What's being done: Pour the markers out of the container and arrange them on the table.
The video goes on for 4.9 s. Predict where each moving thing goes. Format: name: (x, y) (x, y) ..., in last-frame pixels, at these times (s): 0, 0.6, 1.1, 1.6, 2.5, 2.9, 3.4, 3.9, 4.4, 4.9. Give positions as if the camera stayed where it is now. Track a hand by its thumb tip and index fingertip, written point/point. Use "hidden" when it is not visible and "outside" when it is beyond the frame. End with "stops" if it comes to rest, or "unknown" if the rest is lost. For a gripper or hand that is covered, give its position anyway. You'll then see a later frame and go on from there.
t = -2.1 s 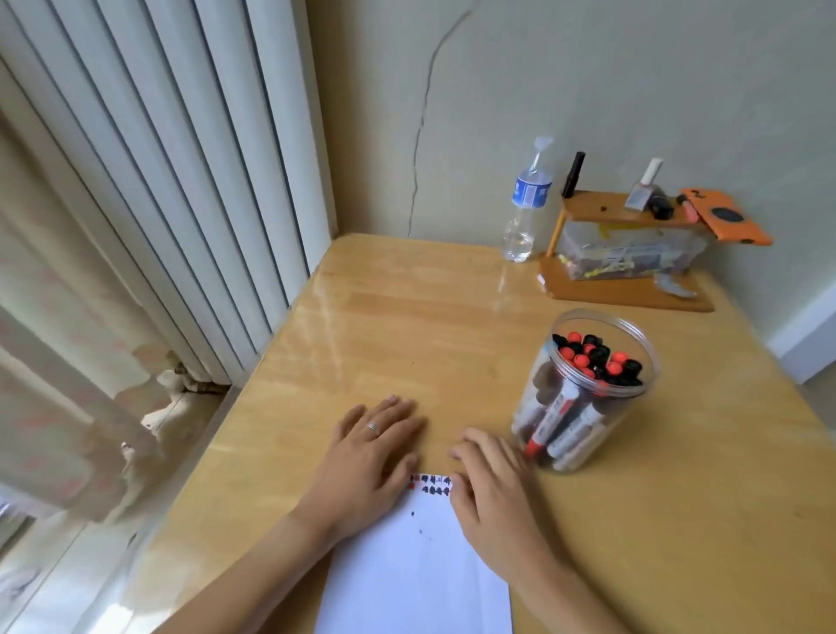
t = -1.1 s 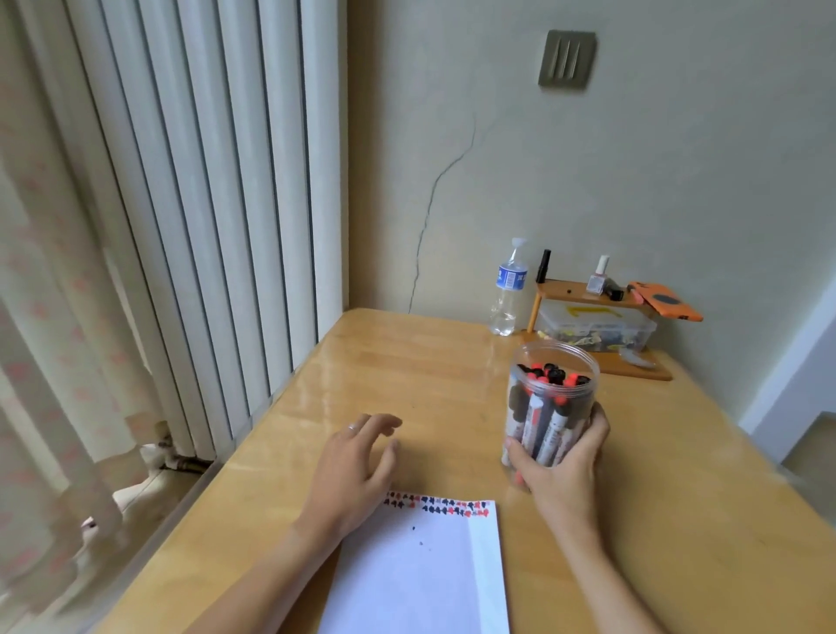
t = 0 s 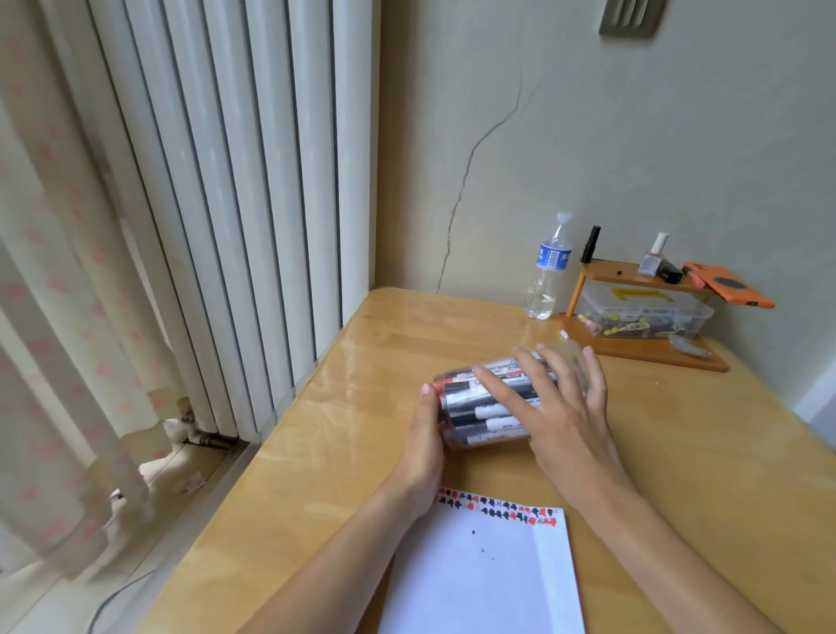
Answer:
clear plastic jar: (509, 399) (531, 414) (540, 417) (561, 410) (567, 397) (570, 390) (519, 391) (537, 387) (553, 396) (622, 393)
bunch of red and black markers: (494, 404) (492, 415) (482, 412) (479, 417) (482, 422) stops
left hand: (428, 382)/(468, 385) (434, 379)/(445, 380) (415, 366)/(429, 382) (421, 379)/(427, 382) (440, 391)/(451, 387) (444, 388)/(451, 383) (446, 372)/(462, 362) (454, 376)/(457, 361) (492, 429)/(483, 379) (497, 445)/(483, 385)
right hand: (557, 410)/(494, 365) (561, 461)/(514, 377) (563, 462)/(531, 380) (584, 461)/(555, 375) (591, 448)/(560, 361) (580, 444)/(567, 355) (561, 430)/(508, 351) (585, 432)/(527, 352) (600, 444)/(548, 359) (647, 453)/(621, 359)

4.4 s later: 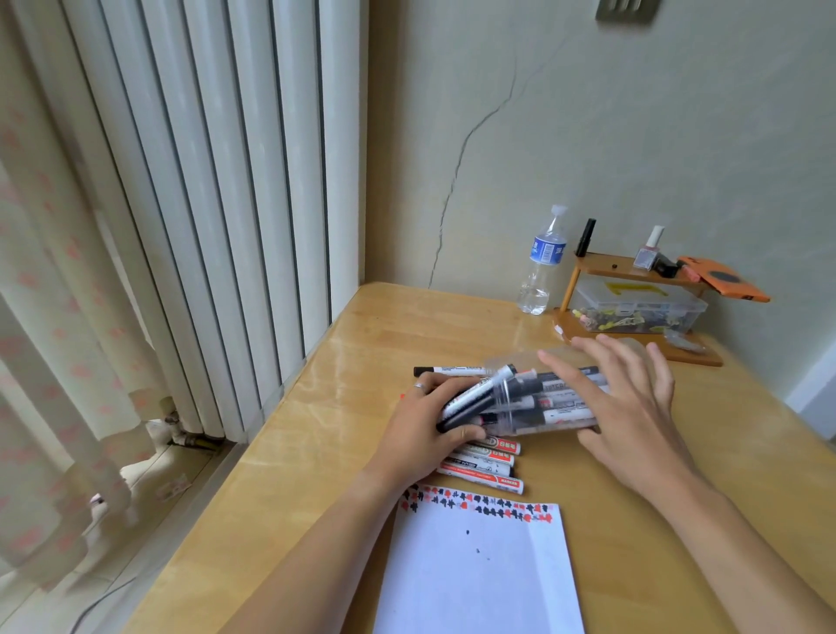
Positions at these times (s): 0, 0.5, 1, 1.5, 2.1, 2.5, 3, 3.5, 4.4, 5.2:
clear plastic jar: (551, 395) (623, 391) (555, 382) (549, 374) (567, 377) (563, 386) (560, 380) (565, 381) (603, 369) (601, 386)
left hand: (489, 431)/(479, 377) (494, 447)/(479, 384) (495, 429)/(470, 366) (463, 411)/(469, 394) (459, 399)/(466, 367) (465, 399)/(470, 363) (471, 393)/(461, 355) (478, 406)/(482, 379) (466, 420)/(469, 383) (463, 425)/(462, 396)
right hand: (600, 444)/(546, 356) (647, 453)/(622, 356) (592, 433)/(548, 340) (586, 428)/(538, 335) (598, 433)/(558, 337) (593, 442)/(552, 347) (594, 431)/(548, 338) (610, 431)/(556, 343) (563, 406)/(638, 349) (483, 500)/(495, 468)

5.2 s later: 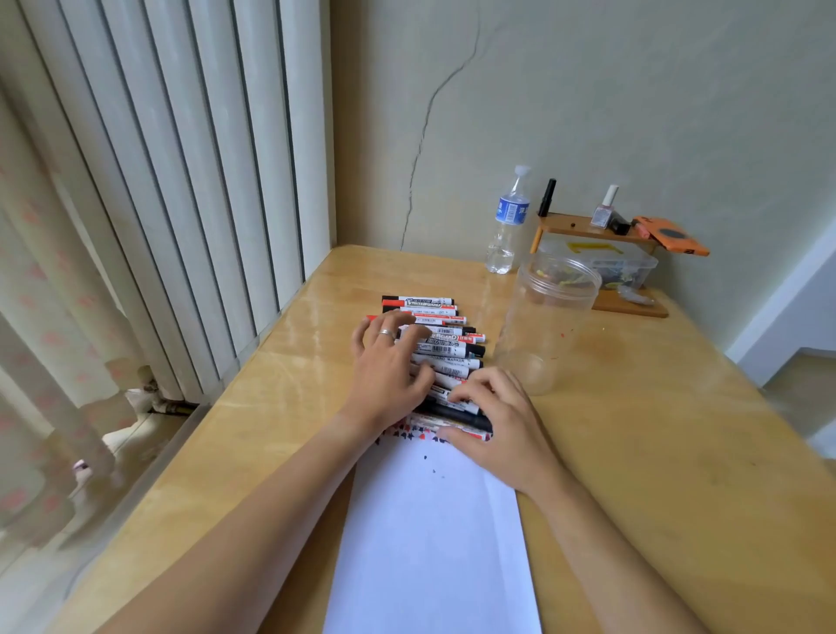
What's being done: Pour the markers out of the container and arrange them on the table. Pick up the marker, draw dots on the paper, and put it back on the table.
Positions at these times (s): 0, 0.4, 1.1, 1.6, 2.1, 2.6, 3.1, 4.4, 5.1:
white sheet of paper: (434, 529) (434, 529) (459, 559) stops
white marker with red cap: hidden hidden (440, 410) (440, 430) (449, 438) (456, 449) (448, 443) (446, 445) (492, 416)
all-black marker: (453, 414) (434, 408) hidden hidden hidden (450, 439) stops
left hand: (424, 365)/(424, 341) (396, 419)/(407, 408) (453, 530)/(450, 484) (426, 419)/(410, 427) (434, 426)/(420, 435) (416, 449)/(427, 433) (427, 449)/(429, 441) (428, 432)/(415, 445) (378, 439)/(374, 424)
right hand: (441, 428)/(452, 401) (449, 419)/(453, 412) (460, 417)/(465, 411) (459, 437)/(459, 425) (454, 442)/(455, 441) (459, 454)/(457, 451) (452, 449)/(452, 444) (428, 451)/(449, 451) (490, 421)/(474, 387)

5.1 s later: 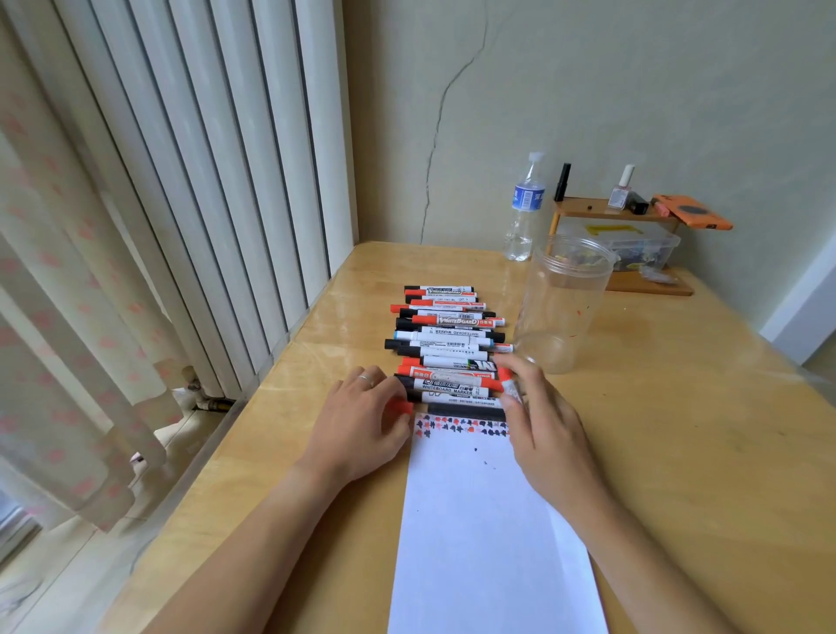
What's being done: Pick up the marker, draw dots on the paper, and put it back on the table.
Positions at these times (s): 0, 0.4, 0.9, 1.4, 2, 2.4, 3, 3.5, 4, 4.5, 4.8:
white sheet of paper: (491, 520) (491, 520) (535, 530) (518, 521) stops
white marker with red cap: (511, 390) (483, 453) (500, 449) (519, 367) (505, 416) (502, 422) (500, 423) (501, 423) (502, 424) (501, 423) (488, 424)
left hand: (406, 416)/(401, 403) (402, 418)/(405, 400) (440, 443)/(440, 418) (450, 463)/(439, 420) (447, 470)/(443, 409) (444, 468)/(442, 409) (444, 468)/(447, 411) (446, 467)/(448, 410) (441, 468)/(442, 414) (406, 427)/(403, 421) (421, 429)/(422, 422)
right hand: (510, 395)/(493, 363) (487, 452)/(478, 421) (502, 467)/(493, 428) (495, 350)/(483, 384) (466, 420)/(480, 426) (462, 426)/(476, 433) (462, 428)/(474, 434) (464, 427)/(476, 435) (467, 427)/(477, 435) (458, 419)/(469, 425) (446, 425)/(456, 425)

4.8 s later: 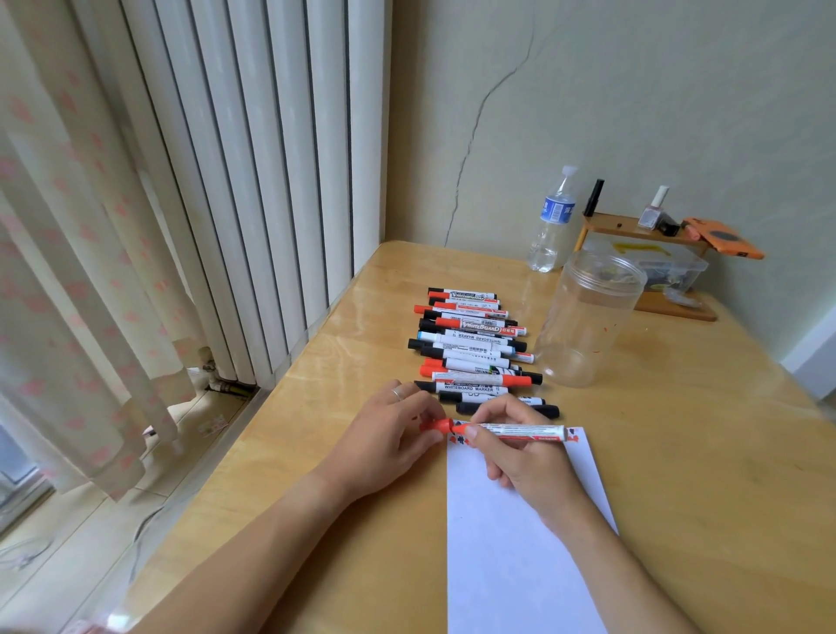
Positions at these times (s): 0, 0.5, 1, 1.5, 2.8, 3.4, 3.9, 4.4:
white marker with red cap: (509, 431) (493, 424) (485, 437) (480, 443) outside hidden hidden hidden
all-black marker: (507, 410) (507, 410) (507, 410) (507, 410) hidden hidden hidden (530, 419)
left hand: (442, 430)/(443, 423) (439, 425)/(445, 412) (447, 429)/(433, 435) (442, 429)/(430, 438) outside outside outside (502, 415)/(525, 410)
right hand: (468, 428)/(478, 429) (496, 404)/(491, 416) (476, 450)/(479, 437) (463, 447)/(473, 446) outside outside outside (598, 427)/(586, 423)

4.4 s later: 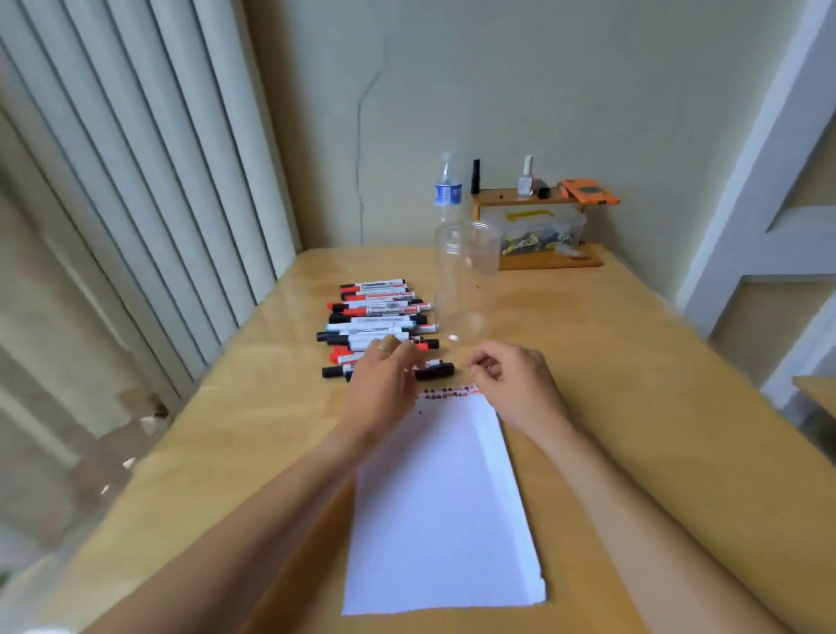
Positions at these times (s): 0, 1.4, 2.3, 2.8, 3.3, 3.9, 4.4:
all-black marker: (411, 374) (387, 382) (397, 383) (424, 367) (419, 376) stops
left hand: (399, 379)/(418, 370) (384, 365)/(379, 396) (372, 412)/(386, 388) (384, 420)/(386, 387) (382, 419)/(388, 389) (383, 420)/(389, 385) (373, 415)/(384, 382)
right hand: (480, 371)/(469, 370) (394, 382)/(397, 382) (406, 368)/(384, 348) (399, 374)/(408, 381) (396, 387)/(404, 395) stops

